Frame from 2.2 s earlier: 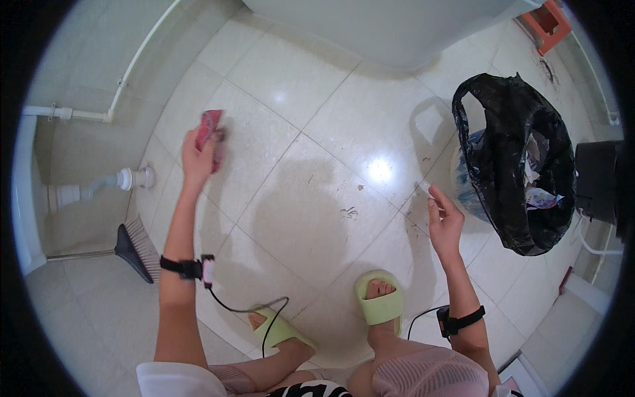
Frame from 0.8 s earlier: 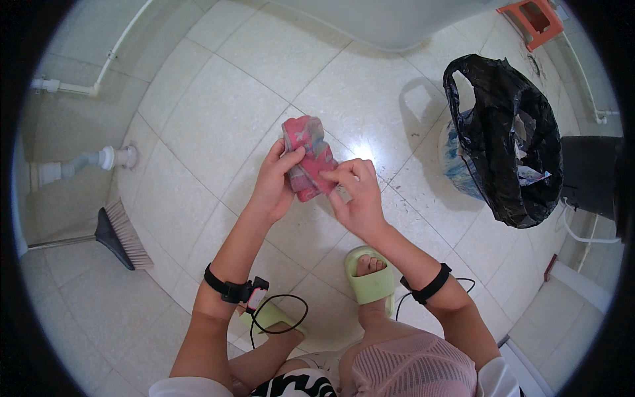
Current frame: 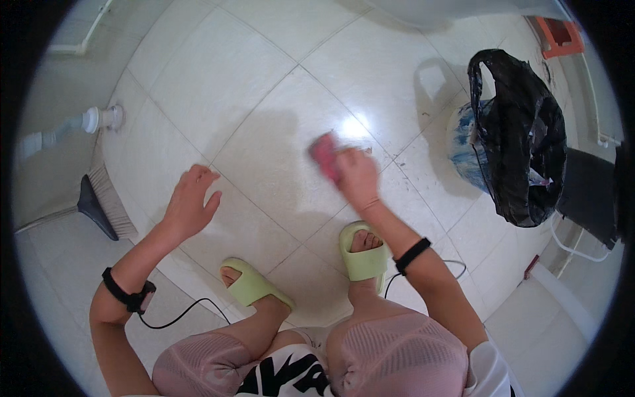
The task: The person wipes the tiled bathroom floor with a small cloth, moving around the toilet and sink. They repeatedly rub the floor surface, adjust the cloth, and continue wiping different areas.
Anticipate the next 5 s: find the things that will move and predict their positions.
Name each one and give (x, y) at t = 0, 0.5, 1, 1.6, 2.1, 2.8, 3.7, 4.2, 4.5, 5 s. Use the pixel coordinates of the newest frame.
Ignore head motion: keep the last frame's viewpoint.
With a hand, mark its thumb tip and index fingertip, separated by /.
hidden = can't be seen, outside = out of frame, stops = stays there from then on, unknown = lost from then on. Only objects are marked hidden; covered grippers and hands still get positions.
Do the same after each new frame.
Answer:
pink and grey cloth: (325, 156) (240, 221) (365, 113) (350, 63) (260, 239) (210, 141) (425, 166) (434, 220) (460, 222) (483, 203)
trash bin with black bag: (511, 139) (511, 139) (511, 139) (511, 139) (511, 139) (511, 139) (520, 143) (498, 119) (438, 73) (292, 45)
left hand: (215, 196)/(216, 173) (210, 189)/(206, 154) (199, 182)/(202, 149) (192, 184)/(192, 151) (194, 167)/(201, 137) (222, 183)/(188, 136) (498, 129)/(470, 119) (495, 114)/(479, 108) (311, 52)/(306, 56) (150, 69)/(168, 71)
right hand: (337, 170)/(338, 161) (251, 234)/(248, 219) (364, 135)/(350, 115) (353, 73)/(347, 56) (270, 255)/(266, 240) (225, 152)/(214, 143) (433, 164)/(440, 147) (444, 213)/(447, 201) (459, 247)/(472, 211) (485, 210)/(496, 214)

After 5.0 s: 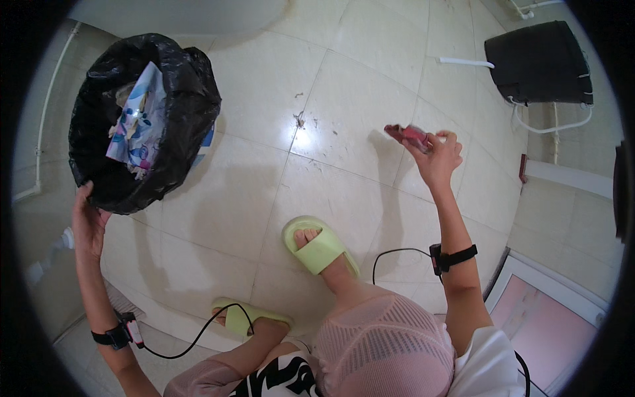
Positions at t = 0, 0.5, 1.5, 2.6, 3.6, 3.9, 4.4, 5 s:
pink and grey cloth: (410, 137) (394, 160) (325, 131) (325, 103) (410, 156) (451, 237) (374, 96) (440, 128)
left hand: (84, 184)/(97, 178) (184, 210)/(186, 211) (211, 203)/(209, 195) (238, 186)/(236, 163) (241, 199)/(233, 146) (237, 198)/(233, 148) (256, 166)/(256, 108) (255, 172)/(248, 113)
right hand: (414, 143)/(430, 140) (384, 167)/(399, 159) (324, 140)/(326, 130) (340, 121)/(326, 102) (410, 161)/(419, 146) (444, 236)/(452, 229) (379, 112)/(386, 93) (435, 135)/(440, 124)

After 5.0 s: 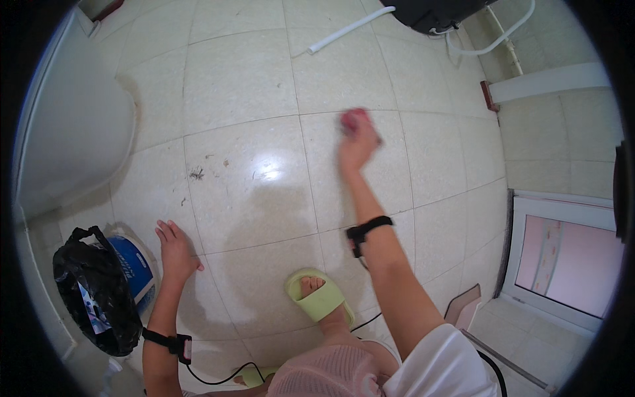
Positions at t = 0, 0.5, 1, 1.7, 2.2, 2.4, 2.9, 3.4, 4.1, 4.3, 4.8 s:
pink and grey cloth: (355, 123) (399, 105) (289, 92) (401, 78) (223, 103) (259, 25) (190, 146) (239, 106) (295, 140) (218, 143) (189, 172)
left hand: (201, 267)/(167, 225) (201, 236)/(164, 194) (204, 235)/(165, 194) (207, 241)/(166, 198) (216, 236)/(177, 196) (217, 235)/(180, 195) (220, 227)/(182, 186) (220, 220)/(181, 181) (189, 244)/(187, 244) (188, 246)/(187, 246) (182, 255)/(180, 255)
right hand: (354, 134)/(352, 120) (396, 112)/(397, 100) (299, 103)/(290, 90) (393, 82)/(395, 73) (238, 95)/(220, 82) (263, 35)/(250, 23) (212, 140)/(187, 134) (251, 121)/(231, 108) (282, 144)/(290, 131) (207, 152)/(217, 137) (193, 191)/(186, 169)

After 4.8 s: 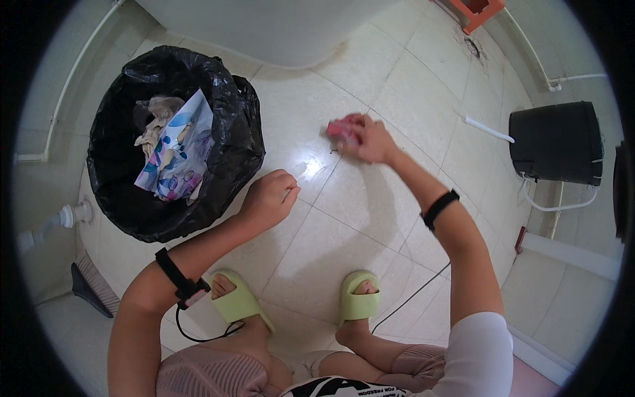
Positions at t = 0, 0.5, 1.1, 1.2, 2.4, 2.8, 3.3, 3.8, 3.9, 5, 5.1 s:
pink and grey cloth: (343, 133) (337, 159) (190, 75) (184, 76) (104, 135) (111, 129) (127, 106) (120, 97) (127, 111) (130, 91) (118, 79)
left hand: (295, 190)/(293, 188) (308, 195)/(306, 193) (122, 119)/(116, 71) (129, 123)/(126, 79) (68, 128)/(90, 106) (73, 125)/(91, 106) (137, 133)/(113, 99) (106, 107)/(115, 112) (84, 108)/(99, 117) (104, 111)/(92, 105) (130, 122)/(90, 111)
right hand: (338, 150)/(338, 128) (333, 164)/(333, 150) (171, 47)/(176, 52) (164, 51)/(170, 55) (136, 124)/(151, 98) (162, 74)/(141, 71) (138, 41)/(116, 38) (143, 1)/outside (169, 38)/(160, 23) (148, 29)/(147, 44) (139, 24)/(133, 44)

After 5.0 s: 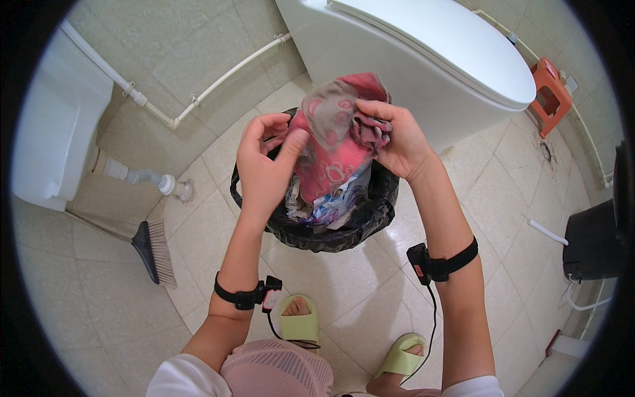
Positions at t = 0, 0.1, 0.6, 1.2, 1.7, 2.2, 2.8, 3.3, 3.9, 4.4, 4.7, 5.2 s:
pink and grey cloth: (335, 134) (334, 121) (311, 152) (333, 140) (326, 128) (352, 87) (325, 126) (330, 116) (342, 159) (337, 143) (359, 133) (358, 141)
left hand: (307, 134)/(290, 122) (330, 154)/(298, 127) (264, 113)/(278, 119) (258, 115)/(251, 117) (248, 110)/(254, 110) (319, 132)/(303, 105) (255, 49)/(280, 52) (264, 53)/(291, 63) (260, 117)/(259, 109) (217, 117)/(223, 117) (223, 104)/(227, 97) (234, 122)/(240, 115)
right hand: (359, 99)/(362, 111) (359, 93)/(356, 106) (339, 118)/(330, 120) (379, 97)/(358, 110) (375, 69)/(353, 95) outside (376, 137)/(377, 152) (377, 100)/(365, 77) (430, 97)/(407, 80) (442, 84)/(416, 64) (442, 106)/(430, 80) (436, 101)/(423, 89)

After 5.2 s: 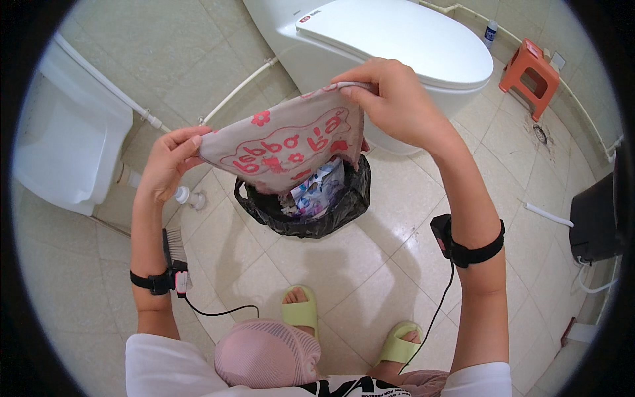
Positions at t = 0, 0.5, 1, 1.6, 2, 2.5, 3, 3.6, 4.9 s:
pink and grey cloth: (288, 141) (306, 109) (428, 125) (402, 195) (399, 214) (407, 234) (398, 242) (387, 238) (321, 221)
trash bin with black bag: (305, 189) (305, 189) (305, 189) (305, 189) (305, 189) (305, 179) (269, 181) (241, 143) (242, 152)
left hand: (199, 136)/(205, 131) (186, 93)/(190, 102) (409, 105)/(411, 82) (390, 176)/(395, 175) (382, 221)/(389, 199) (257, 173)/(236, 167) (223, 200)/(224, 199) (233, 168)/(220, 171) (325, 235)/(322, 213)
right hand: (345, 91)/(337, 84) (402, 41)/(406, 57) (427, 106)/(432, 100) (432, 179)/(415, 177) (408, 228)/(416, 202) (417, 230)/(414, 218) (404, 242)/(404, 228) (387, 239)/(389, 230) (483, 252)/(491, 244)

